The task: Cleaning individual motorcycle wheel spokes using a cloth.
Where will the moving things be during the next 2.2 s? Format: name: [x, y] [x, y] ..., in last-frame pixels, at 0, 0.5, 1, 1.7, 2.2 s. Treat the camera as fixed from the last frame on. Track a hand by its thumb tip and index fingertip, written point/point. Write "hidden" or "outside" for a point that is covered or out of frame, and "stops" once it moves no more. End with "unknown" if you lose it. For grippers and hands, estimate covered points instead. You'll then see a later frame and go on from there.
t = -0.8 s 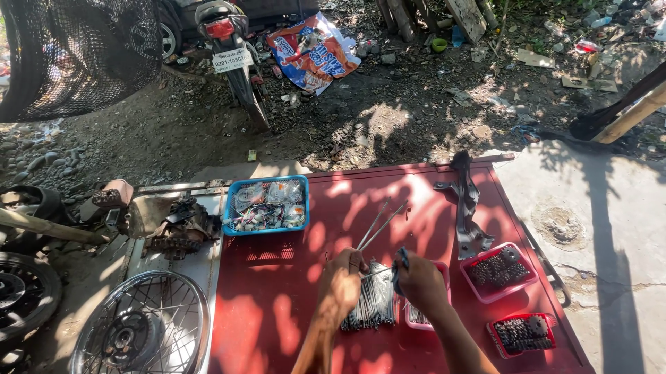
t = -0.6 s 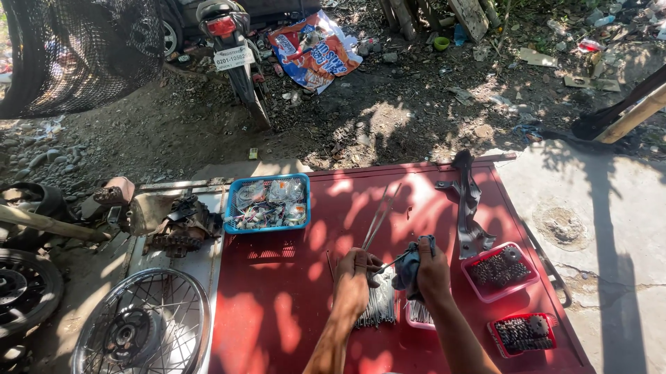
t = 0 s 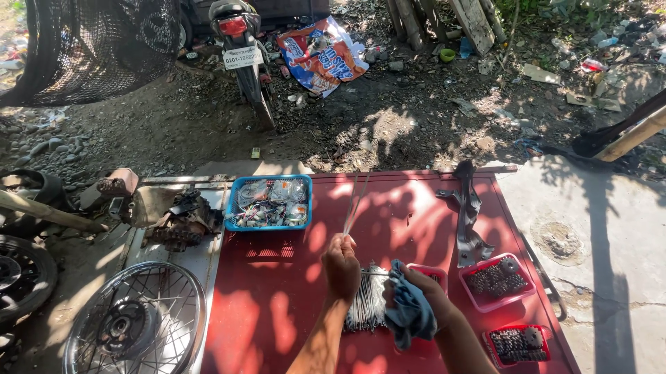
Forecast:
blue-gray cloth: [409, 308] [403, 284] [417, 283] [407, 305] [421, 302]
small bunch of metal spokes: [352, 213] [346, 214] [341, 219] [373, 246] [389, 267]
left hand: [343, 238]/[354, 248] [340, 238]/[352, 247] [336, 241]/[346, 251] [360, 269]/[369, 272] [412, 280]/[413, 272]
right hand: [407, 266]/[392, 285] [406, 269]/[403, 273] [426, 264]/[423, 255] [401, 286]/[399, 289] [411, 285]/[408, 290]

